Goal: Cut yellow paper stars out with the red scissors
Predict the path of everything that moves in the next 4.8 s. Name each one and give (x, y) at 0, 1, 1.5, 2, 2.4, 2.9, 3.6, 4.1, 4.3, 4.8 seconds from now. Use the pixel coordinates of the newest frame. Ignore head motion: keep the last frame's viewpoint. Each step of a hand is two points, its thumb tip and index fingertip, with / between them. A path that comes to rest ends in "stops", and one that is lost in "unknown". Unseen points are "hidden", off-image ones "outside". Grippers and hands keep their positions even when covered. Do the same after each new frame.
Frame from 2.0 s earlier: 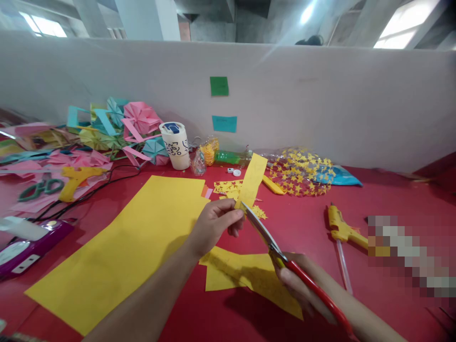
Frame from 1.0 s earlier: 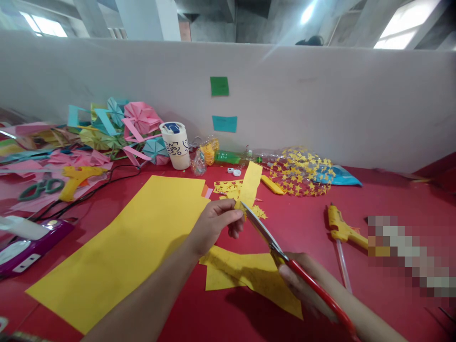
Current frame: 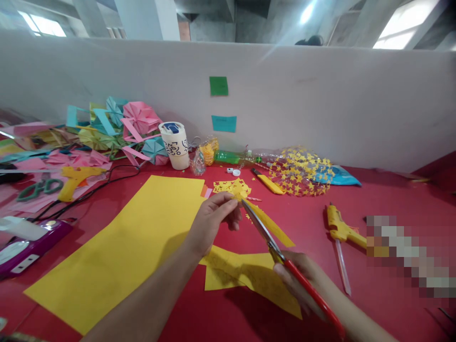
yellow paper strip with drawn stars: (269, 223) (265, 229) (267, 232) (269, 234) (270, 236) (266, 236) (269, 208) (264, 205) stops
left hand: (236, 201)/(238, 207) (237, 206)/(239, 214) (237, 207)/(235, 217) (236, 208)/(235, 217) (236, 208)/(235, 216) (234, 207)/(234, 215) (239, 209)/(238, 223) (239, 214)/(240, 224) stops

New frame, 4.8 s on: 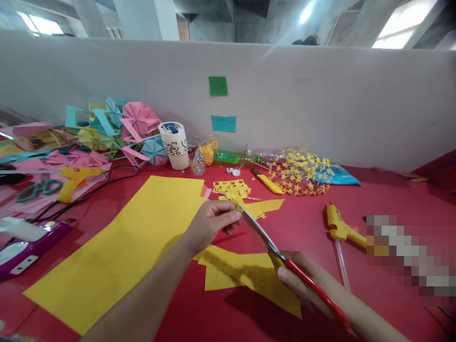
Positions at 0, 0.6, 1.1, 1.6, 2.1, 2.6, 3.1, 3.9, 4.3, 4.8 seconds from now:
red-handled scissors: (282, 258) (283, 261) (281, 259) (282, 258) (282, 259) (287, 255) (302, 235) (315, 224) (294, 229) (284, 251)
yellow paper strip with drawn stars: (261, 207) (269, 237) (272, 220) (262, 203) (266, 206) (251, 216) (275, 248) (289, 240) (269, 242) (236, 224)
left hand: (240, 213)/(237, 226) (234, 218)/(230, 229) (240, 212)/(239, 226) (242, 211)/(241, 224) (241, 210)/(244, 224) (237, 212)/(239, 225) (256, 225)/(254, 237) (257, 221)/(252, 223) (266, 226)/(265, 232) (237, 206)/(242, 206)
right hand: (272, 271)/(290, 281) (271, 274)/(297, 286) (274, 269)/(289, 283) (270, 269)/(289, 281) (271, 265)/(291, 278) (271, 265)/(290, 274) (279, 250)/(289, 248) (291, 236)/(300, 236) (278, 239)/(290, 244) (273, 266)/(288, 271)

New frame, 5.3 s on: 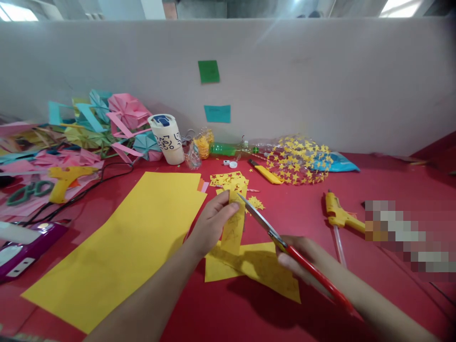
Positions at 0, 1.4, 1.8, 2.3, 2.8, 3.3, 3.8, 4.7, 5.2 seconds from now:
yellow paper strip with drawn stars: (234, 224) (230, 219) (229, 217) (221, 223) (221, 223) (240, 222) (247, 221) (237, 223) (242, 214)
left hand: (239, 203)/(242, 207) (238, 201)/(235, 208) (237, 200)/(234, 209) (235, 203)/(230, 211) (235, 203)/(229, 211) (236, 201)/(231, 217) (240, 204)/(237, 219) (236, 203)/(231, 215) (262, 232)/(256, 227)
right hand: (274, 257)/(290, 265) (272, 254)/(288, 269) (274, 252)/(291, 268) (272, 255)/(294, 269) (271, 256)/(293, 270) (271, 257)/(288, 268) (274, 254)/(287, 269) (274, 251)/(293, 267) (283, 246)/(284, 274)

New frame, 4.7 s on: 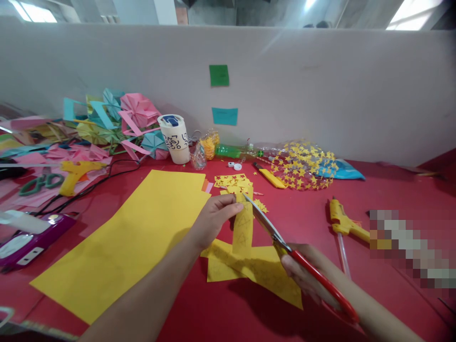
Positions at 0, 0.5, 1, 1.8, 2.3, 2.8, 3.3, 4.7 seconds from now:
yellow paper strip with drawn stars: (243, 224) (248, 216) (220, 206) (216, 204) (216, 201) (216, 196) (216, 197) (218, 213)
left hand: (242, 204)/(236, 216) (267, 235)/(261, 229) (239, 199)/(248, 221) (238, 199)/(245, 216) (237, 198)/(240, 215) (235, 200)/(236, 216) (234, 199)/(237, 215) (243, 201)/(245, 223)
right hand: (279, 253)/(298, 271) (288, 250)/(288, 278) (274, 257)/(290, 272) (280, 259)/(289, 277) (274, 261)/(296, 274) (277, 263)/(298, 275) (276, 264)/(298, 274) (277, 260)/(286, 279)

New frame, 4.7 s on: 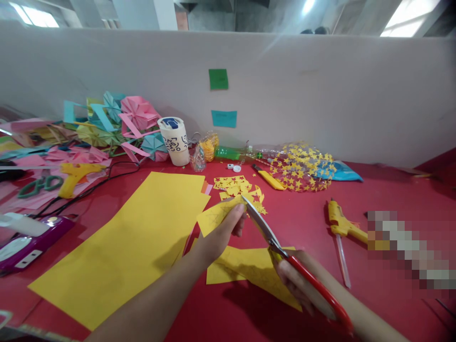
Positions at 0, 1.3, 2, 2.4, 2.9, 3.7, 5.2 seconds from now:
yellow paper strip with drawn stars: (217, 215) (225, 184) (225, 184) (225, 184) (226, 183) (235, 181) (236, 183)
left hand: (242, 203)/(244, 225) (235, 202)/(234, 215) (234, 202)/(234, 213) (234, 202)/(235, 213) (235, 202)/(234, 212) (238, 202)/(237, 210) (237, 203)/(234, 212)
right hand: (275, 262)/(285, 281) (275, 264)/(292, 278) (276, 262)/(292, 279) (275, 261)/(293, 278) (278, 260)/(295, 277) (275, 262)/(293, 279) (276, 261)/(299, 277)

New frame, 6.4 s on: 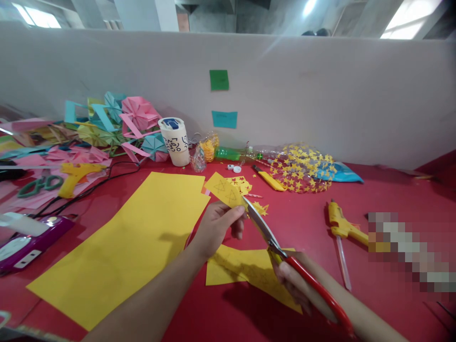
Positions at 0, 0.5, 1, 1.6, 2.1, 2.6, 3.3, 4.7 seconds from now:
yellow paper strip with drawn stars: (224, 191) (225, 190) (231, 184) (254, 189) (254, 189) (256, 193) (258, 197) (257, 202)
left hand: (244, 206)/(246, 220) (243, 207)/(246, 221) (239, 204)/(239, 215) (234, 198)/(234, 206) (236, 199)/(237, 208) (236, 200)/(234, 209) (234, 200)/(233, 210) (233, 202)/(233, 212)
right hand: (267, 272)/(281, 281) (275, 259)/(286, 279) (275, 259)/(293, 277) (269, 267)/(289, 281) (268, 265)/(290, 279) (271, 264)/(291, 281) (277, 263)/(296, 282) (271, 270)/(299, 281)

